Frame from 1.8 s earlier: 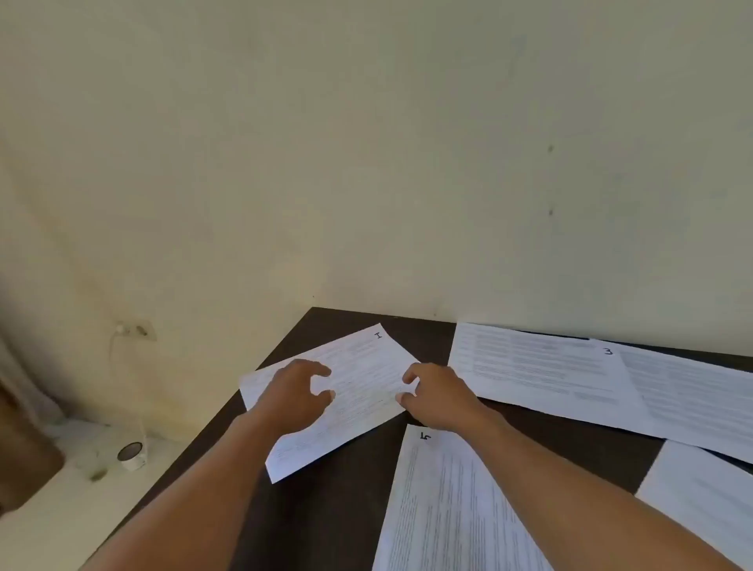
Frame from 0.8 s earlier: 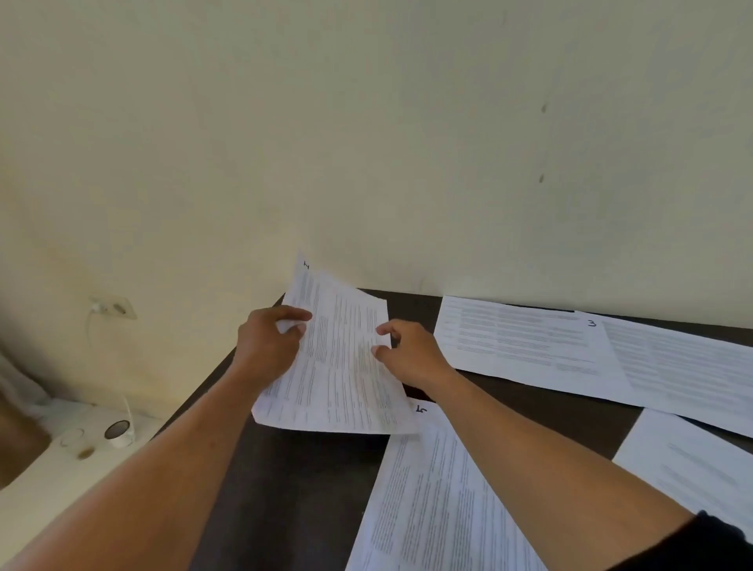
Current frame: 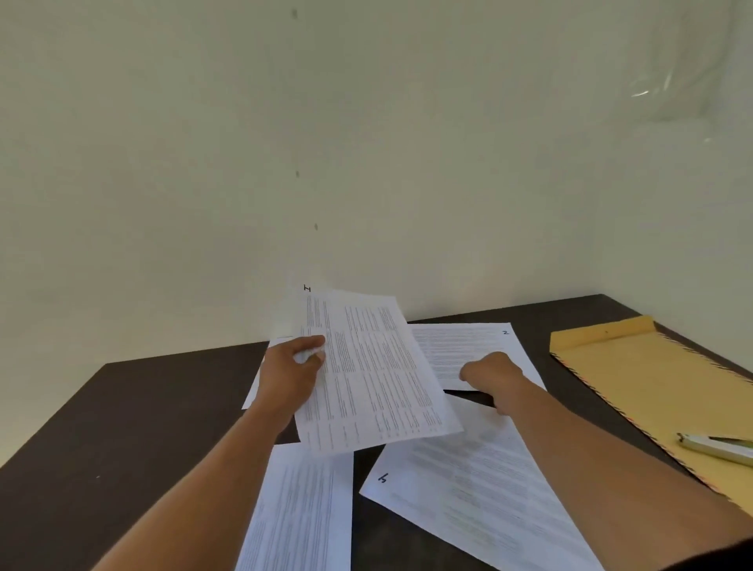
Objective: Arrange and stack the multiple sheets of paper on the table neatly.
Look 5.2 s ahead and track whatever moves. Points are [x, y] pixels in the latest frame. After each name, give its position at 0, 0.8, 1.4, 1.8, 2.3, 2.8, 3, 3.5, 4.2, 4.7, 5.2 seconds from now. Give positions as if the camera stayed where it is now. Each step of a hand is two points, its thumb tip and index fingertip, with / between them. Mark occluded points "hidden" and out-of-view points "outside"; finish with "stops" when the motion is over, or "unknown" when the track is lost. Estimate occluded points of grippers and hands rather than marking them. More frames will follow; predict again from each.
printed paper sheet marked 1: [365, 371] [371, 364] [386, 302] [342, 356] [316, 381] [351, 356] [366, 363] [282, 454] [278, 437] [283, 428] [285, 426]
printed paper sheet marked 2: [465, 353] [438, 330] [482, 302] [425, 341] [383, 367] [399, 485] [379, 484] outside [376, 482] stops
printed paper sheet marked 3: [259, 383] [259, 383] [259, 383] [259, 383] [259, 383] [259, 383] [259, 383] [259, 383] [364, 361] [377, 359] [372, 366]
left hand: [319, 352]/[323, 339] [333, 346]/[336, 334] [331, 295]/[334, 282] [332, 325]/[321, 310] [306, 323]/[280, 320] [293, 345]/[313, 340] [309, 367]/[315, 350] [232, 425]/[233, 392] [228, 403]/[244, 392] [226, 394]/[245, 378] [233, 392]/[250, 378]
right hand: [465, 376]/[470, 377] [458, 347]/[458, 339] [477, 242]/[459, 227] [415, 259]/[396, 238] [299, 312]/[332, 264] [388, 270]/[384, 204] [411, 287]/[378, 253] [370, 356]/[383, 350] [369, 389]/[382, 378] [361, 391]/[389, 375] [368, 390]/[374, 365]

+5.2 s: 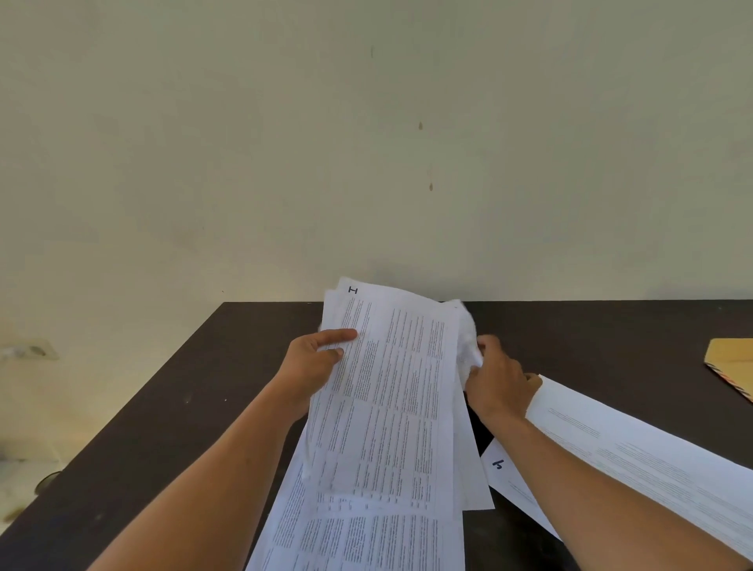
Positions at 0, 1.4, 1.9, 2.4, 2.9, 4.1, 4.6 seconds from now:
printed paper sheet marked 1: [388, 391] [421, 375] [507, 451] [537, 443] [546, 429] [372, 535] [376, 527]
printed paper sheet marked 3: [468, 344] [572, 474] hidden hidden hidden hidden hidden
printed paper sheet marked 4: [624, 465] [624, 465] [705, 543] [618, 367] [619, 352] hidden hidden
printed paper sheet marked 5: [359, 539] [359, 539] [359, 539] [359, 539] [359, 539] outside hidden
left hand: [341, 349]/[358, 338] [376, 357]/[373, 335] [459, 418]/[458, 396] [477, 415]/[477, 396] [487, 398]/[481, 379] [317, 488]/[330, 460] [304, 492]/[325, 461]
right hand: [470, 369]/[479, 344] [500, 325]/[489, 328] [646, 493]/[644, 464] [626, 428]/[624, 404] [617, 403]/[610, 386] [451, 533]/[443, 516] [428, 513]/[440, 493]

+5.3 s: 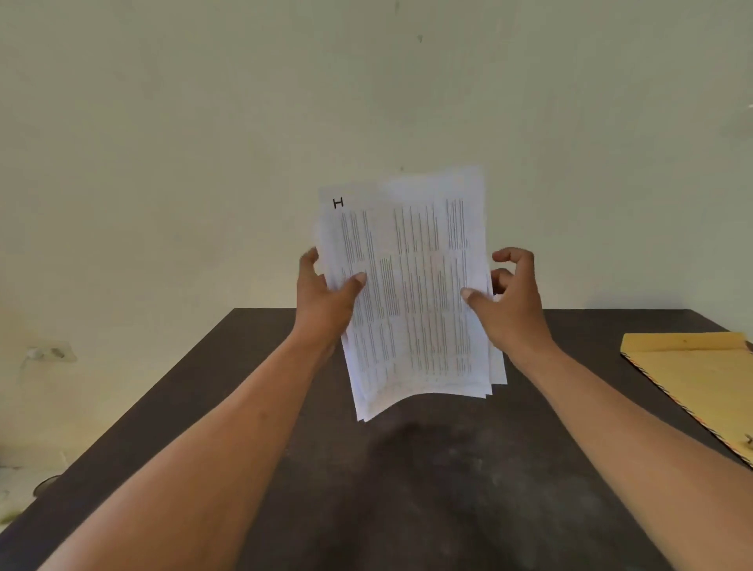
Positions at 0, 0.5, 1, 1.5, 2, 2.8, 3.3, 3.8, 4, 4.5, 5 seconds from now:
printed paper sheet marked 1: [409, 292] [435, 330] [447, 338] [447, 331] [458, 335] [494, 339] [488, 335] [495, 350] [494, 353] [489, 425] [502, 484]
left hand: [362, 274]/[329, 249] [381, 302]/[377, 297] [388, 310]/[383, 308] [384, 314]/[387, 321] [392, 313]/[399, 310] [400, 264]/[412, 289] [411, 264]/[426, 281] [426, 280]/[434, 294] [401, 277]/[411, 285] [393, 341]/[383, 325] [429, 414]/[427, 404]
right hand: [467, 286]/[491, 259] [486, 324]/[481, 312] [511, 335]/[499, 332] [498, 341]/[485, 329] [519, 294]/[553, 266] [435, 233]/[414, 236] [440, 249]/[412, 241] [445, 251]/[421, 237] [476, 240]/[486, 201] [517, 350]/[506, 341] [534, 430]/[522, 414]

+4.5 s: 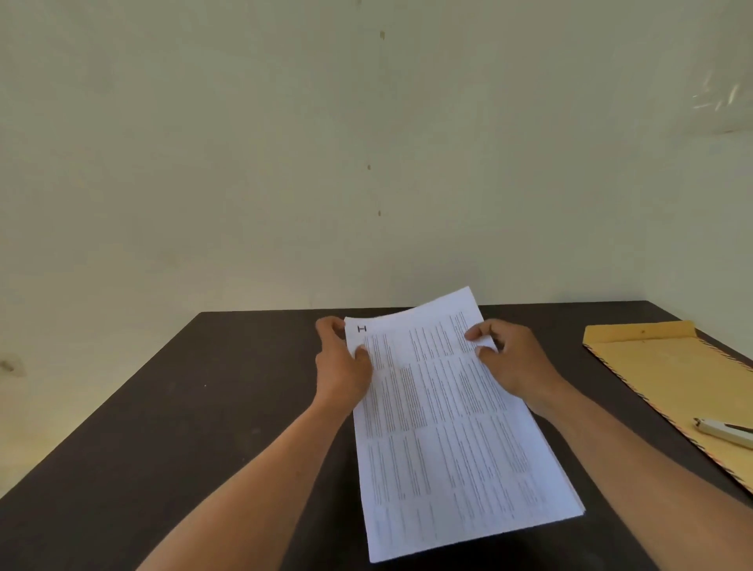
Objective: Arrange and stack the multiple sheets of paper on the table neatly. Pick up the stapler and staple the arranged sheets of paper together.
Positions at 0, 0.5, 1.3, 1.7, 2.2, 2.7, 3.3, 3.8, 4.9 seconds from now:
printed paper sheet marked 1: [447, 424] [465, 481] [472, 466] [472, 466] [472, 466] [472, 466] [472, 466] [465, 473] [417, 468]
white and yellow stapler: [727, 432] [727, 432] [727, 432] outside outside [628, 441] [525, 381] [433, 365] [459, 360]
brown envelope with striped edges: [682, 389] [682, 389] [682, 389] [682, 389] outside [619, 415] [605, 413] stops
left hand: [357, 342]/[347, 327] [396, 415]/[394, 404] [479, 383]/[476, 369] [626, 427]/[619, 404] [696, 472]/[683, 438] [559, 447]/[555, 448] [456, 376]/[451, 362] [395, 391]/[374, 386] [355, 371]/[354, 374]
right hand: [479, 347]/[468, 338] [498, 425]/[487, 410] [590, 405]/[581, 387] [738, 456]/[727, 419] [721, 455]/[719, 422] [596, 445]/[593, 425] [505, 388]/[517, 379] [429, 382]/[439, 378] [462, 372]/[474, 383]

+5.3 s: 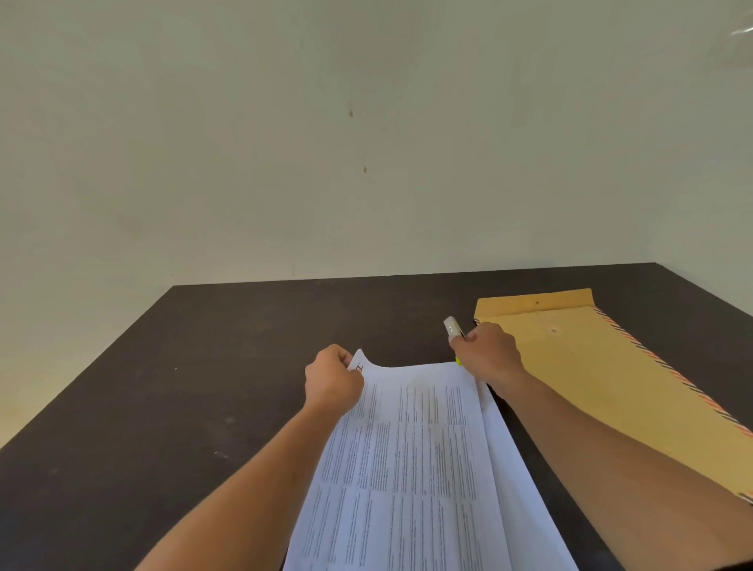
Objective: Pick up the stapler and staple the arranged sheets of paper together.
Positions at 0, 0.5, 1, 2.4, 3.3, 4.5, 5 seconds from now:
printed paper sheet marked 1: [406, 465] [421, 475] [427, 484] [376, 298] [394, 308] [402, 320] [377, 388]
white and yellow stapler: [455, 336] [498, 357] [518, 394] stops
left hand: [350, 370]/[352, 367] [356, 373]/[345, 367] [345, 382]/[342, 373] [329, 251]/[324, 250] [323, 245]/[314, 247] [322, 223]/[331, 231] [347, 224]/[351, 218]
right hand: [455, 337]/[465, 354] [481, 352]/[502, 358] [456, 392]/[464, 389] [435, 276]/[427, 260] [467, 276]/[459, 282] [356, 198]/[334, 192] [383, 209]/[368, 201]

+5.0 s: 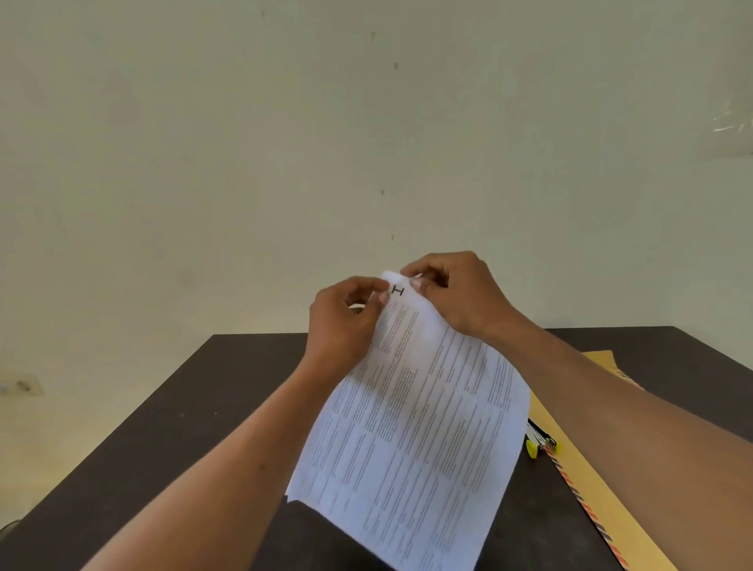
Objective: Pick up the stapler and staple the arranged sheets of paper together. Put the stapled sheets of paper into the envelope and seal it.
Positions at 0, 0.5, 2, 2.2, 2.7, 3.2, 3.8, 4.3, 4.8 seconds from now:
printed paper sheet marked 1: [418, 430] [406, 494] [420, 494] [406, 487] [390, 491] [401, 488] stops
white and yellow stapler: [539, 439] [522, 421] [475, 346] [486, 375] [473, 431] [482, 430] [482, 430] [482, 430] [476, 447]
brown envelope with striped edges: [600, 477] [600, 477] [600, 477] [600, 477] [600, 477] [600, 477] [647, 457] [578, 456] [587, 457]
left hand: [385, 290]/[388, 286] [394, 374]/[401, 368] [393, 380]/[398, 370] [364, 398]/[353, 376] [351, 423]/[345, 403] [430, 410]/[417, 381] [557, 441]/[548, 424] [561, 506]/[546, 470] [425, 419]/[410, 411]
right hand: [414, 279]/[402, 272] [511, 444]/[534, 437] [452, 346]/[462, 349] [476, 391]/[499, 391] [455, 442]/[480, 430] [527, 451]/[549, 436] [622, 475]/[633, 466] [617, 467]/[588, 450] [477, 428]/[475, 428]

